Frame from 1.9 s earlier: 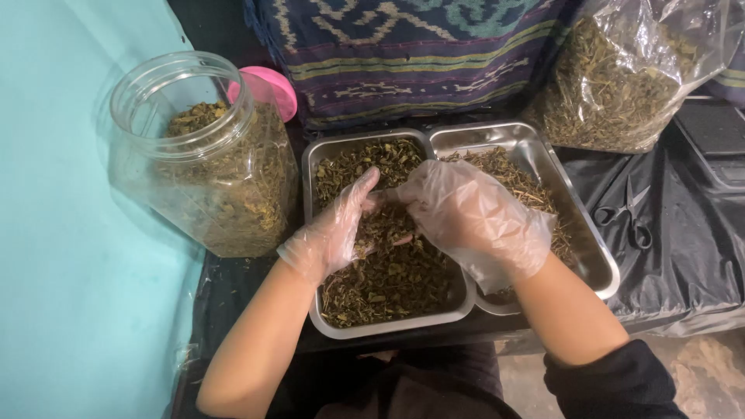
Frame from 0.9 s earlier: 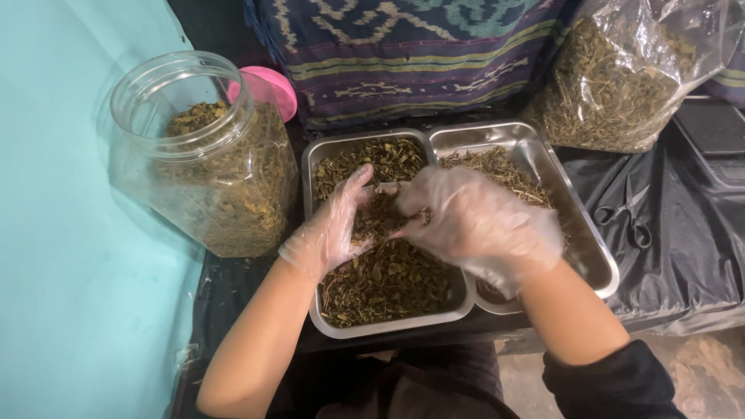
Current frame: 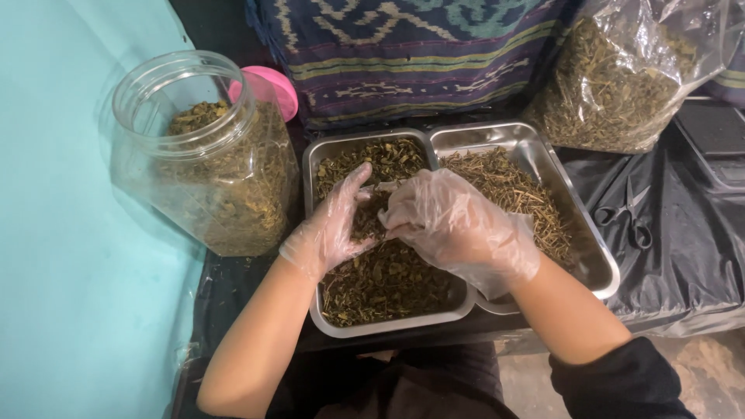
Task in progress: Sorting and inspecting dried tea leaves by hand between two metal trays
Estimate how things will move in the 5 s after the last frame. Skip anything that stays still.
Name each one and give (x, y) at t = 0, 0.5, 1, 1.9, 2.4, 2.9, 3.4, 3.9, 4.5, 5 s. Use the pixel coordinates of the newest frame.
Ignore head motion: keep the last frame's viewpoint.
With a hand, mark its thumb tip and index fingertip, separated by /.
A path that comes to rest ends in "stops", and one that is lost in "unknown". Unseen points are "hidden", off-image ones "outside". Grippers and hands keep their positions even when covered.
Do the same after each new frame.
handful of dried tea leaves: (369, 216) (368, 217) (381, 215) (361, 226) (362, 221) (361, 223) (365, 223) (379, 213) (362, 204) (356, 198)
left hand: (367, 158)/(362, 175) (368, 152)/(373, 173) (371, 160)/(408, 183) (361, 169)/(390, 192) (359, 165)/(390, 190) (363, 167)/(401, 190) (362, 173)/(394, 196) (363, 160)/(373, 186) (365, 168)/(380, 176) (352, 160)/(369, 168)
right hand: (389, 237)/(387, 226) (394, 212)/(383, 222) (461, 174)/(450, 156) (368, 234)/(376, 231) (373, 236)/(375, 235) (381, 232)/(375, 227) (382, 226)/(381, 221) (415, 197)/(414, 197) (471, 179)/(466, 187) (417, 229)/(404, 226)

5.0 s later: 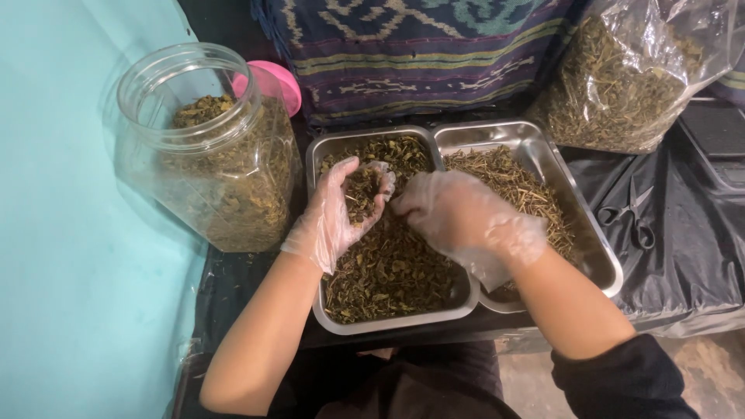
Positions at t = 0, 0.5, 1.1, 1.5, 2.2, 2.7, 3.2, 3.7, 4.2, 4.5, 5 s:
handful of dried tea leaves: (361, 194) (361, 194) (361, 194) (362, 193) (378, 207) (373, 214) (378, 211) (385, 208) (371, 217) (370, 214) (382, 214)
left hand: (357, 156)/(374, 164) (360, 161)/(373, 166) (361, 161)/(376, 166) (361, 157)/(378, 166) (363, 160)/(386, 177) (357, 158)/(387, 187) (365, 159)/(372, 179) (366, 159)/(410, 181) (370, 156)/(379, 176) (369, 156)/(371, 172) (369, 160)/(363, 176)
right hand: (422, 226)/(408, 223) (462, 208)/(443, 202) (496, 178)/(473, 164) (505, 165)/(482, 143) (426, 193)/(407, 194) (382, 225)/(381, 217) (393, 194)/(386, 200) (437, 178)/(433, 191) (410, 217)/(403, 209) (401, 227)/(404, 221) (410, 203)/(391, 201)

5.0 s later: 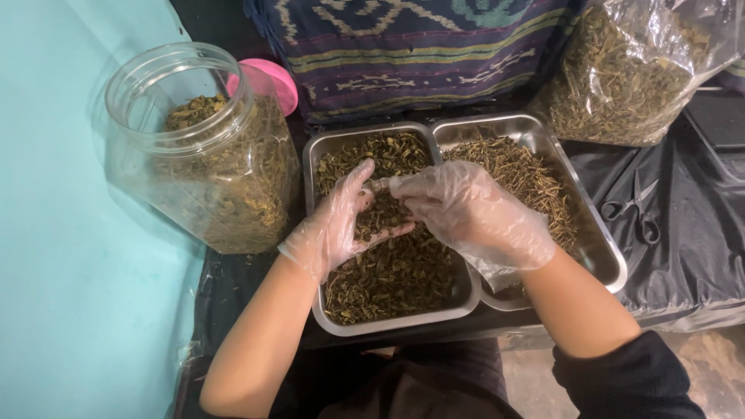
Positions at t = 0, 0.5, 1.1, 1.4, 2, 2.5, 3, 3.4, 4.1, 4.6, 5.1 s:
left hand: (367, 161)/(362, 176) (366, 163)/(380, 179) (356, 165)/(379, 181) (367, 159)/(367, 175) (364, 157)/(408, 179) (367, 160)/(367, 169) (363, 156)/(404, 177) (364, 155)/(362, 166) (361, 161)/(374, 179) (369, 159)/(386, 180) (364, 157)/(369, 175)
right hand: (409, 203)/(390, 201) (422, 185)/(408, 185) (395, 204)/(409, 208) (408, 200)/(410, 209) (438, 175)/(415, 186) (436, 176)/(419, 181) (464, 170)/(450, 169) (396, 216)/(385, 200) (399, 204)/(399, 207) (398, 194)/(397, 199) (395, 219)/(386, 209)

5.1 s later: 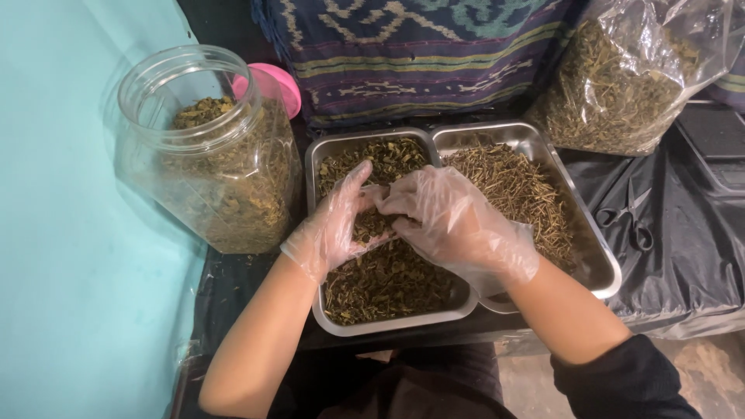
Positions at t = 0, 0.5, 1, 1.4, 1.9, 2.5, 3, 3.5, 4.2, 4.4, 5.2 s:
handful of dried tea leaves: (372, 221) (376, 221) (372, 222) (384, 215) (367, 211) (372, 214) (373, 215) (384, 214) (376, 199) (374, 212) (374, 216)
left hand: (368, 159)/(370, 178) (370, 155)/(387, 180) (370, 151)/(379, 171) (364, 162)/(397, 185) (382, 181)/(395, 178) (372, 167)/(367, 179) (369, 174)/(374, 184) (380, 169)/(410, 187) (352, 163)/(396, 179) (357, 159)/(397, 180) (359, 149)/(398, 187)
right hand: (396, 220)/(388, 210) (420, 197)/(405, 198) (426, 175)/(419, 174) (453, 167)/(433, 173) (446, 188)/(469, 178) (415, 200)/(424, 203) (397, 201)/(401, 210) (407, 199)/(404, 209) (358, 238)/(355, 224) (388, 220)/(392, 224) (385, 215)/(402, 218)

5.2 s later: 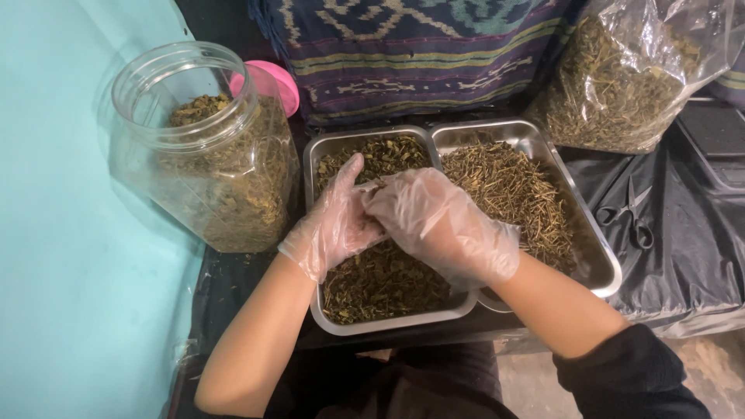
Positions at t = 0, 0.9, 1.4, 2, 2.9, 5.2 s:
handful of dried tea leaves: (372, 215) (377, 209) (374, 214) (387, 206) (335, 177) hidden
left hand: (356, 147)/(396, 186) (355, 157)/(402, 185) (359, 154)/(404, 184) (360, 154)/(413, 180) (345, 129)/(352, 167) (269, 7)/(288, 2)
right hand: (384, 214)/(400, 217) (395, 194)/(396, 202) (383, 213)/(393, 222) (454, 189)/(451, 184) (423, 260)/(438, 250) (421, 255)/(411, 231)

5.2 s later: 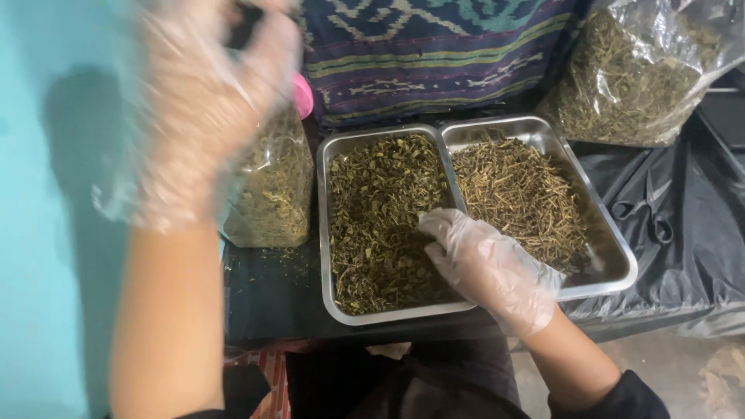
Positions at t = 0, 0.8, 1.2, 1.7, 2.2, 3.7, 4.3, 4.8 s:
handful of dried tea leaves: hidden hidden (427, 176) (394, 201) (379, 228) (384, 237) (390, 240) (389, 245)
left hand: (279, 6)/(295, 1) (440, 210)/(437, 153) (418, 190)/(435, 166) (423, 183)/(388, 181) (357, 206)/(379, 198) (363, 215)/(392, 205) (375, 214)/(392, 225) (374, 219)/(375, 236)
right hand: (429, 245)/(419, 222) (439, 250)/(435, 240) (438, 255)/(439, 249) (429, 252)/(430, 246) (423, 253)/(423, 244) (445, 234)/(434, 235) (430, 222)/(429, 214) (392, 217)/(415, 215)

